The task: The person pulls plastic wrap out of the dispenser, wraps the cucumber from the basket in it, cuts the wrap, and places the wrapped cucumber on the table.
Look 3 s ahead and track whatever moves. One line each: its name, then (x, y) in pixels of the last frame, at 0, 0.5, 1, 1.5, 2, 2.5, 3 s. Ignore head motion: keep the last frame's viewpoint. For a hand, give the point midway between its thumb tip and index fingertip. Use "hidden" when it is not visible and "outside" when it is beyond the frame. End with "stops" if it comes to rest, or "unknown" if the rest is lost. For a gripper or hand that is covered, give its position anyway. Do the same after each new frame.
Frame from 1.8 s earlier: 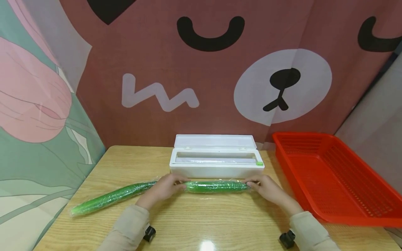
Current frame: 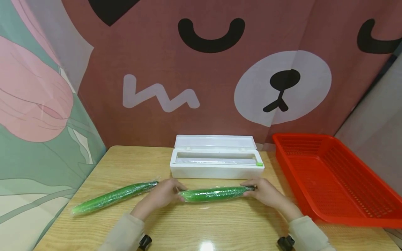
plastic-wrapped green cucumber: (215, 195) (203, 195) (181, 197) (161, 203) (142, 206) (126, 209) (117, 211)
left hand: (188, 196) (175, 198) (154, 204) (132, 211) (110, 215) (94, 219) (85, 221)
right hand: (243, 190) (233, 188) (213, 190) (193, 193) (176, 195) (162, 196) (153, 197)

